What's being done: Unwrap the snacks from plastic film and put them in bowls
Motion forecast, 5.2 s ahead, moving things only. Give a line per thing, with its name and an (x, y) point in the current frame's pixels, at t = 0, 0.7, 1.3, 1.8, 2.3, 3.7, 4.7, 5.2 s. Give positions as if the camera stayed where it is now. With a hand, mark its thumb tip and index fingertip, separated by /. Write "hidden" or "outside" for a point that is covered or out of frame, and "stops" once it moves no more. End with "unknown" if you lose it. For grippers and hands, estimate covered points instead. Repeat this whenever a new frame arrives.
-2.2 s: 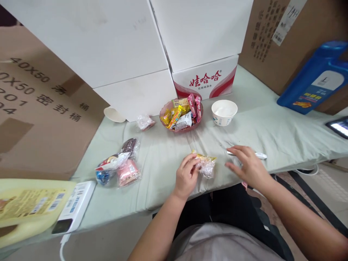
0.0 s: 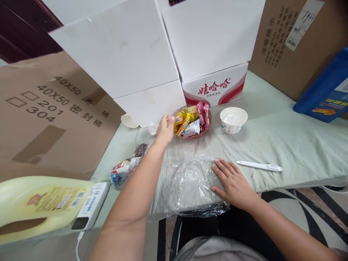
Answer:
clear plastic film: (190, 185) (198, 186) (198, 192) (200, 185) (203, 189) (211, 182) (205, 179) (215, 188)
left hand: (173, 116)/(170, 115) (172, 190)/(173, 184) (168, 207)/(174, 207) (175, 193)/(176, 196) (174, 188)/(175, 192) (200, 199)/(201, 177) (186, 182)/(185, 171) (220, 208)/(218, 190)
right hand: (212, 187)/(212, 168) (224, 185)/(220, 168) (234, 197)/(226, 195) (223, 183)/(224, 185) (231, 183)/(231, 185) (238, 178)/(234, 167) (225, 181)/(222, 169) (256, 204)/(246, 202)

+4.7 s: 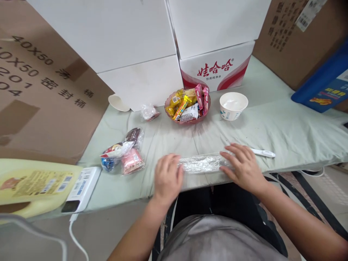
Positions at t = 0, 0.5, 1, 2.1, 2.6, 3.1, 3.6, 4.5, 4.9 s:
clear plastic film: (201, 164) (211, 172) (210, 161) (209, 150) (202, 141) (203, 149) (205, 146) (228, 101) hidden
left hand: (183, 166)/(182, 156) (214, 190)/(214, 174) (215, 196)/(214, 170) (205, 152)/(208, 150) (196, 146)/(200, 142) (199, 155)/(207, 139) (203, 152)/(207, 148) (196, 145)/(200, 143) (177, 131)/(179, 126)
right hand: (221, 166)/(219, 154) (248, 185)/(239, 184) (209, 150)/(205, 143) (211, 133)/(211, 132) (205, 164)/(199, 155) (204, 148)/(203, 150) (204, 140)/(208, 140) (229, 102)/(227, 102) (224, 116)/(224, 115)

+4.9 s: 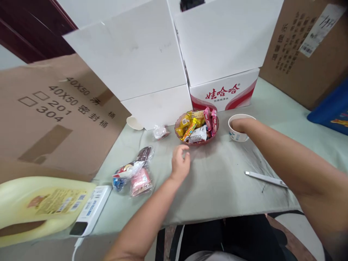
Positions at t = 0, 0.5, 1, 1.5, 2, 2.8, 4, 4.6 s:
brown snack packet: (162, 133) (164, 133) (208, 171) (204, 167) (204, 170) (203, 171) (207, 173) (210, 171)
clear plastic film: (159, 131) (163, 131) (208, 169) (203, 166) (204, 168) (194, 168) (209, 169) (212, 178)
white utility knife: (266, 179) (266, 179) (266, 179) (260, 173) (225, 167) (261, 171) stops
left hand: (186, 152)/(188, 147) (166, 138)/(167, 131) (204, 185)/(207, 185) (208, 175)/(200, 156) (207, 176)/(205, 162) (179, 164)/(181, 161) (196, 172)/(203, 173) (200, 183)/(203, 160)
right hand: (234, 136)/(234, 134) (233, 136)/(233, 133) (232, 129)/(233, 127) (260, 173)/(253, 171) (228, 168)/(224, 168) (213, 171)/(207, 172) (227, 170)/(223, 160) (227, 182)/(228, 173)

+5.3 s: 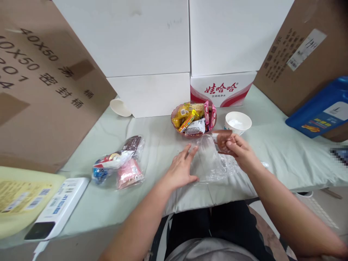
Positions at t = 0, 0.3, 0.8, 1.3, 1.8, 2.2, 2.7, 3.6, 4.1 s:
brown snack packet: (223, 141) (194, 123) (195, 127) stops
clear plastic film: (212, 161) (213, 163) (207, 157) (215, 167) (207, 184) (201, 174) (198, 178) (207, 172) (198, 174)
left hand: (197, 179)/(197, 147) (196, 180)/(197, 151) (195, 170)/(188, 152) (199, 203)/(202, 186) (169, 199)/(170, 194) (178, 178)/(172, 175) (170, 171)/(166, 175) (204, 186)/(207, 172) (188, 185)/(182, 165)
right hand: (225, 142)/(222, 139) (196, 128)/(193, 119) (206, 169)/(201, 159) (229, 192)/(228, 175) (244, 197)/(238, 189) (231, 168)/(225, 169) (227, 165)/(228, 168) (229, 158)/(232, 159) (213, 178)/(212, 160)

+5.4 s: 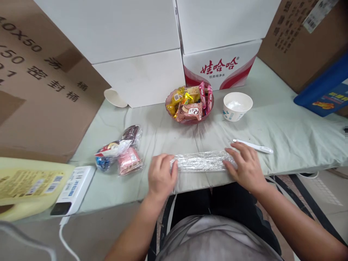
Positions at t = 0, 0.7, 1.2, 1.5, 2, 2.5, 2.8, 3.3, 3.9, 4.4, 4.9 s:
clear plastic film: (201, 162) (218, 178) (207, 159) (204, 159) (206, 160) (208, 165) (209, 170) (205, 155) (200, 154) hidden hidden
left hand: (176, 162)/(176, 156) (215, 195)/(221, 182) (212, 195)/(210, 168) (208, 185)/(210, 172) (199, 154)/(199, 153) (202, 158)/(207, 152) (204, 163)/(212, 154) (198, 159)/(207, 144) (196, 152)/(198, 150) stops
right hand: (223, 161)/(224, 149) (250, 194)/(241, 194) (206, 143)/(202, 138) (201, 145)/(198, 141) (206, 142)/(205, 138) (215, 189)/(206, 178) (219, 184)/(213, 184) (208, 148)/(210, 149) (203, 162)/(200, 157) (231, 110)/(230, 109) unknown

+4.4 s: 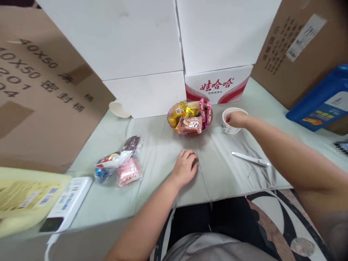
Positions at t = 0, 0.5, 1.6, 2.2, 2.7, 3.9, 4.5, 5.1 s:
red and white snack packet: (114, 159) (114, 159) (130, 146) (202, 163) (200, 165) (208, 159) (207, 160) (205, 160)
clear plastic film: (116, 159) (116, 159) (130, 144) (201, 161) (200, 163) (199, 155) (198, 158) (195, 159)
white utility knife: (251, 159) (251, 159) (251, 159) (251, 158) (216, 163) (253, 163) stops
white paper bowl: (233, 122) hidden (227, 135) (244, 121) stops
left hand: (196, 162)/(198, 160) (196, 163)/(198, 160) (128, 147)/(122, 139) (194, 152)/(195, 148) (190, 161)/(195, 147) (175, 144)/(174, 141) (189, 149)/(185, 151) (177, 146)/(175, 145)

